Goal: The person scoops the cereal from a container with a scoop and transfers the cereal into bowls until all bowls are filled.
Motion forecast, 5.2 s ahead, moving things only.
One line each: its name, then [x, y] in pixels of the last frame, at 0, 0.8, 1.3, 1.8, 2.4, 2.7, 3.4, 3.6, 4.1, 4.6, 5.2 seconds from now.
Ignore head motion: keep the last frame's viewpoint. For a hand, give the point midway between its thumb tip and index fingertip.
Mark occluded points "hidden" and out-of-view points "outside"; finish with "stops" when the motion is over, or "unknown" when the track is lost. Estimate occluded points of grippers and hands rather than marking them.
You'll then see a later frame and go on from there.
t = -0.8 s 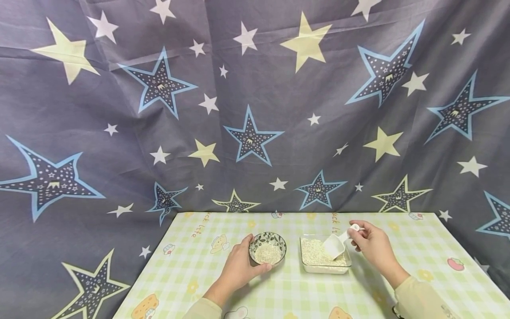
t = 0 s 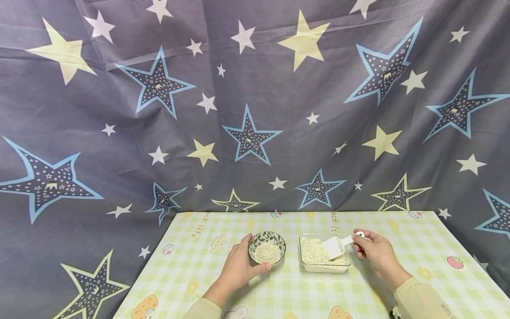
white plastic scoop: [338, 245] [338, 245] [338, 243] [339, 239] [337, 237] [327, 231] [288, 232] [285, 233] [280, 237] [274, 245] [290, 233]
left hand: [255, 247] [255, 247] [257, 247] [289, 261] [294, 270] [280, 263] [250, 252] [250, 251] [251, 252] [251, 253] [256, 251]
right hand: [345, 232] [347, 235] [348, 234] [352, 233] [351, 230] [338, 224] [299, 217] [294, 216] [283, 222] [270, 247] [293, 227]

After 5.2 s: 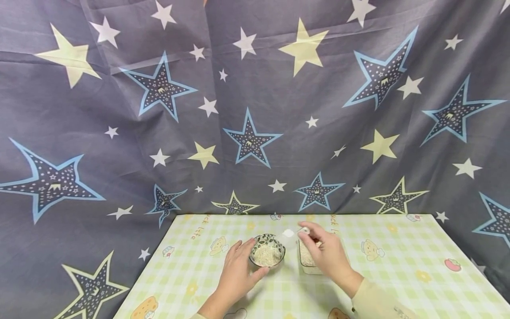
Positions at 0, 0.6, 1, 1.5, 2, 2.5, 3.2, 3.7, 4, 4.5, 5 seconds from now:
white plastic scoop: [290, 235] [348, 236] [341, 241] [338, 246] [338, 252] [338, 253] [339, 251] [338, 250] [338, 250] [339, 247] [337, 244]
left hand: [256, 253] [293, 247] [306, 246] [305, 246] [304, 246] [304, 247] [304, 247] [305, 247] [304, 247] [305, 248] [300, 247]
right hand: [293, 228] [350, 223] [337, 229] [334, 229] [346, 236] [348, 240] [353, 240] [352, 242] [352, 243] [353, 238] [351, 235]

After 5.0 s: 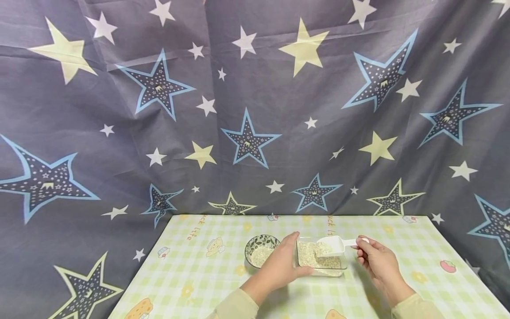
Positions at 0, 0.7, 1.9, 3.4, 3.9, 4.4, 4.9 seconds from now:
white plastic scoop: [335, 245] [331, 240] [319, 235] [295, 235] [286, 237] [283, 241] [281, 240]
left hand: [298, 248] [271, 244] [254, 244] [246, 253] [251, 252] stops
right hand: [349, 236] [346, 233] [334, 229] [308, 227] [300, 227] [296, 227] [292, 224]

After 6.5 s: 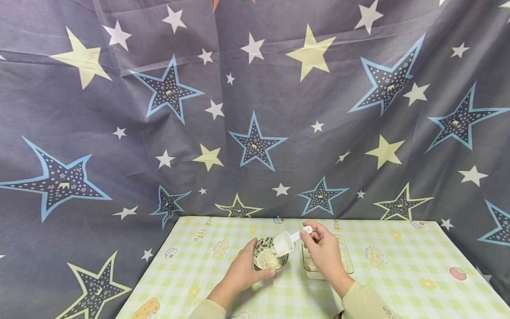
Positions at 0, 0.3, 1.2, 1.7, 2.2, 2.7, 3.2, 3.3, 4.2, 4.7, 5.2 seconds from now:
white plastic scoop: [288, 242] [287, 242] [280, 247] [279, 246] [301, 234] [335, 241] [347, 249] [347, 249] [344, 255] [342, 257] [340, 258]
right hand: [295, 227] [292, 228] [277, 248] [279, 245] [316, 224] [351, 230] [360, 234] [359, 235] [352, 239] [350, 241] [353, 243]

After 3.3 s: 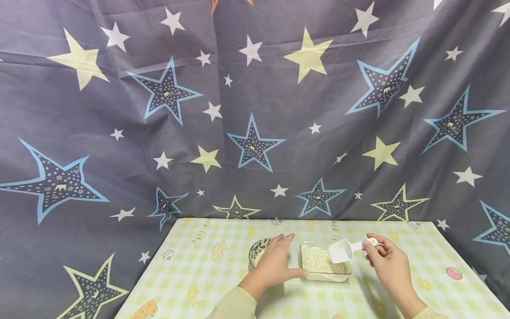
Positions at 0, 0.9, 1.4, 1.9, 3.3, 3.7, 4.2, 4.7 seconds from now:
white plastic scoop: [345, 250] [341, 255] [339, 258] [338, 259] [334, 258] [336, 257] [343, 245] [341, 241]
left hand: [293, 251] [303, 253] [305, 253] [304, 253] [304, 253] [304, 253] [304, 253] [298, 246]
right hand: [357, 235] [349, 240] [348, 242] [350, 244] [344, 248] [346, 249] [357, 246] [357, 243]

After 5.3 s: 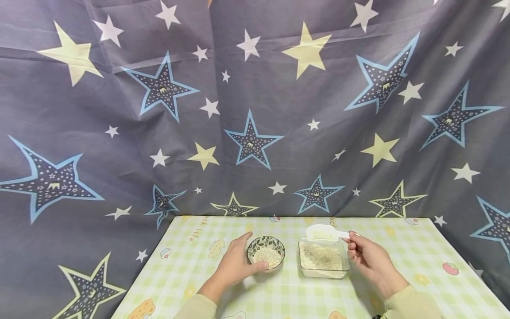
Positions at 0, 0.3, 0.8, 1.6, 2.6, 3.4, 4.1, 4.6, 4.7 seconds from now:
white plastic scoop: [326, 233] [315, 233] [304, 234] [295, 235] [286, 234] [278, 238] [280, 239] [290, 239] [293, 239]
right hand: [342, 232] [330, 229] [319, 228] [309, 228] [294, 221] [277, 240] [282, 236] [301, 225] [306, 225]

